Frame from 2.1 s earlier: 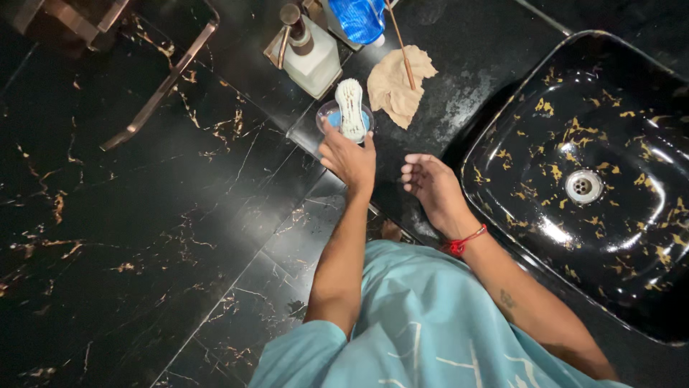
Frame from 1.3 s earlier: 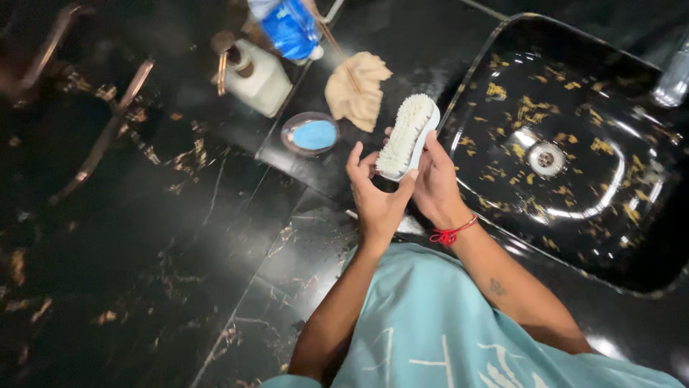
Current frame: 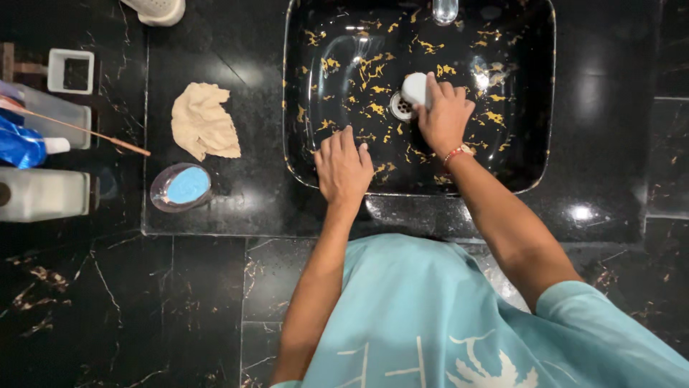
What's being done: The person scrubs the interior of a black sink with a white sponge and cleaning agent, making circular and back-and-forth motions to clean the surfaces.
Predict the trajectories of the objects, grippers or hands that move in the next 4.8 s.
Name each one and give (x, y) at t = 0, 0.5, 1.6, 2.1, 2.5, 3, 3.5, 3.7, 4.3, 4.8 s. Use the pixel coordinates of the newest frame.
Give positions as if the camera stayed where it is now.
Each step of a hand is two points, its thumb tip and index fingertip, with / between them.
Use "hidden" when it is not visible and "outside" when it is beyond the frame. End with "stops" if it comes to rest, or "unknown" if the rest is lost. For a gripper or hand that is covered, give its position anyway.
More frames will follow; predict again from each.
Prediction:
white scrub brush: (433, 95) (412, 104) (425, 97) (415, 104) (418, 110) (423, 125) (391, 116) (384, 121) (392, 121) (384, 115)
left hand: (364, 144)/(347, 125) (375, 171)/(360, 131) (371, 174)/(357, 134) (370, 175)/(357, 135) (369, 176)/(356, 136) (383, 157)/(369, 125) (394, 141)/(399, 90) (377, 145)/(407, 117) (389, 142)/(416, 118) (376, 127)/(402, 106)
right hand: (417, 105)/(431, 72) (401, 121)/(402, 85) (411, 109)/(420, 75) (404, 118)/(409, 84) (407, 125)/(410, 91) (417, 119)/(445, 98) (448, 153)/(456, 138) (474, 155)/(477, 142) (477, 159)/(478, 151) (479, 160)/(480, 152)

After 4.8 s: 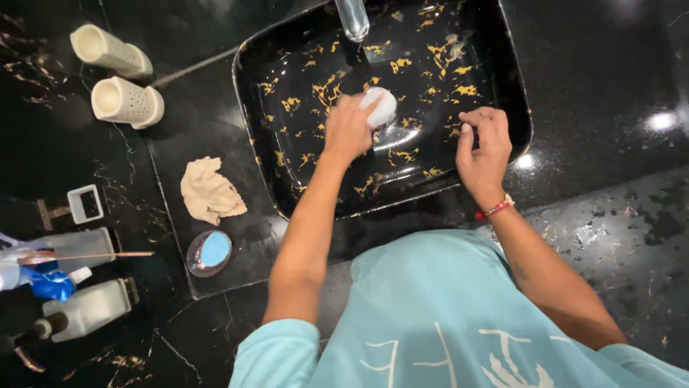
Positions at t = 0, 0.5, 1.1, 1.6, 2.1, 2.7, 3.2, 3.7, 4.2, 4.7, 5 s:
left hand: (365, 125)/(380, 95) (365, 123)/(378, 91) (362, 119)/(377, 88) (370, 135)/(393, 109) (356, 116)/(375, 88) (370, 135)/(392, 107) (359, 122)/(382, 96) (359, 122)/(378, 97) (356, 131)/(375, 98) (353, 124)/(373, 91) (358, 120)/(377, 89)

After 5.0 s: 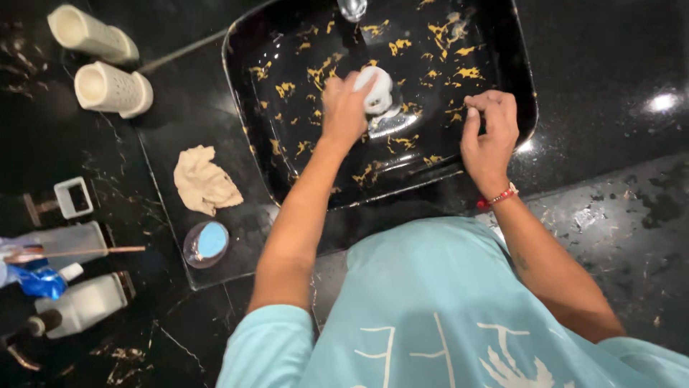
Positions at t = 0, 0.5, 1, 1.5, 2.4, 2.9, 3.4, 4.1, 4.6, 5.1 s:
white scrub brush: (362, 93) (366, 94) (358, 85) (362, 104) (373, 105) (364, 100) (383, 96) (382, 92) (371, 92) (370, 90)
left hand: (357, 107)/(377, 74) (364, 111)/(382, 76) (354, 102)/(371, 67) (361, 125)/(377, 92) (373, 120)/(387, 86) (360, 120)/(372, 83) (389, 113)/(394, 77) (392, 106)/(385, 71) (379, 98)/(370, 70) (383, 93)/(368, 68)

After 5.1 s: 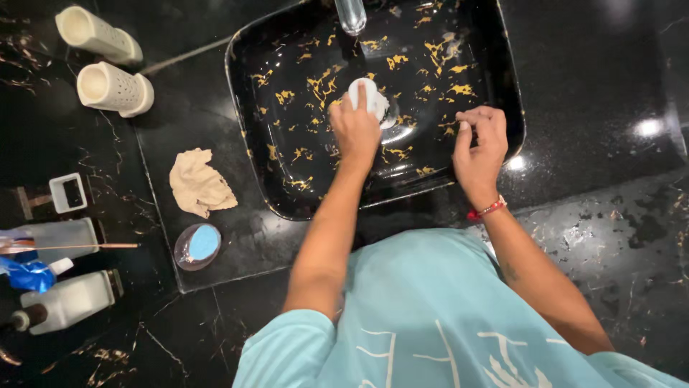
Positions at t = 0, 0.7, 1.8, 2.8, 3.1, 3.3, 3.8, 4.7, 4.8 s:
white scrub brush: (362, 105) (368, 110) (358, 114) (388, 130) (400, 110) (396, 112) (383, 96) stops
left hand: (374, 108)/(361, 84) (370, 124)/(380, 92) (352, 130)/(365, 99) (383, 135)/(357, 112) (383, 164)/(357, 132) (391, 169)/(354, 129) (401, 165)/(353, 130) (402, 163)/(348, 127) (401, 162)/(348, 126)
right hand: (465, 123)/(461, 117) (464, 121)/(461, 115) (466, 122)/(462, 116) (404, 121)/(412, 103) (385, 130)/(391, 94) (386, 134)/(377, 97) (384, 113)/(365, 83) (377, 115)/(362, 84) (379, 120)/(364, 89)

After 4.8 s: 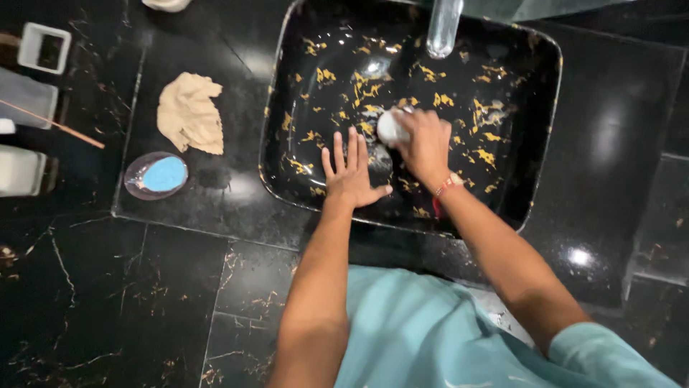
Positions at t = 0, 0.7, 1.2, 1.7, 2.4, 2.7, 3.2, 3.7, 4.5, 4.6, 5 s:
white scrub brush: (407, 129) (406, 118) (410, 128) (397, 132) (409, 133) (415, 139) (406, 122) (417, 129) (398, 121) (413, 121) (438, 108)
right hand: (391, 145)/(394, 111) (390, 131)/(395, 97) (393, 144)/(398, 107) (383, 146)/(388, 111) (401, 151)/(392, 119) (403, 160)/(397, 126) (399, 139)/(396, 103) (404, 149)/(399, 112) (406, 135)/(391, 105) (409, 138)/(399, 108) (419, 120)/(434, 86)

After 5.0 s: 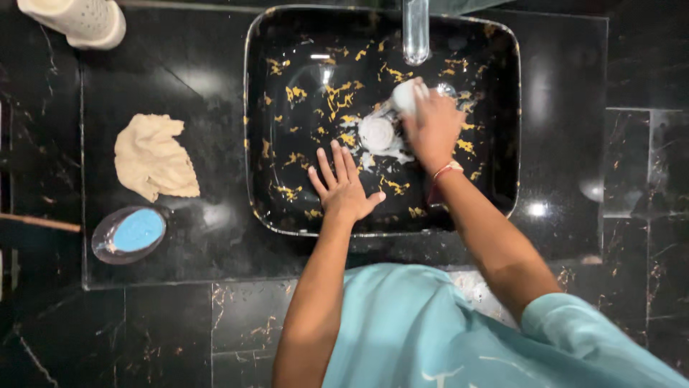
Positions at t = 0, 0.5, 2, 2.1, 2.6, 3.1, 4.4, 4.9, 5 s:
white scrub brush: (422, 102) (418, 80) (475, 96) (468, 124) (426, 191) (443, 172) (308, 137) (320, 172) (299, 132)
left hand: (383, 197)/(340, 148) (384, 197)/(340, 147) (382, 201)/(339, 151) (380, 201)/(339, 151) (348, 194)/(330, 163) (340, 186)/(323, 169) (268, 163)/(260, 136) (272, 152)/(261, 127) (279, 150)/(265, 124)
right hand: (405, 115)/(416, 81) (402, 93)/(425, 56) (454, 105)/(478, 70) (450, 141)/(469, 106) (424, 195)/(422, 171) (449, 188)/(429, 165) (309, 155)/(285, 128) (325, 188)/(296, 166) (302, 148)/(273, 123)

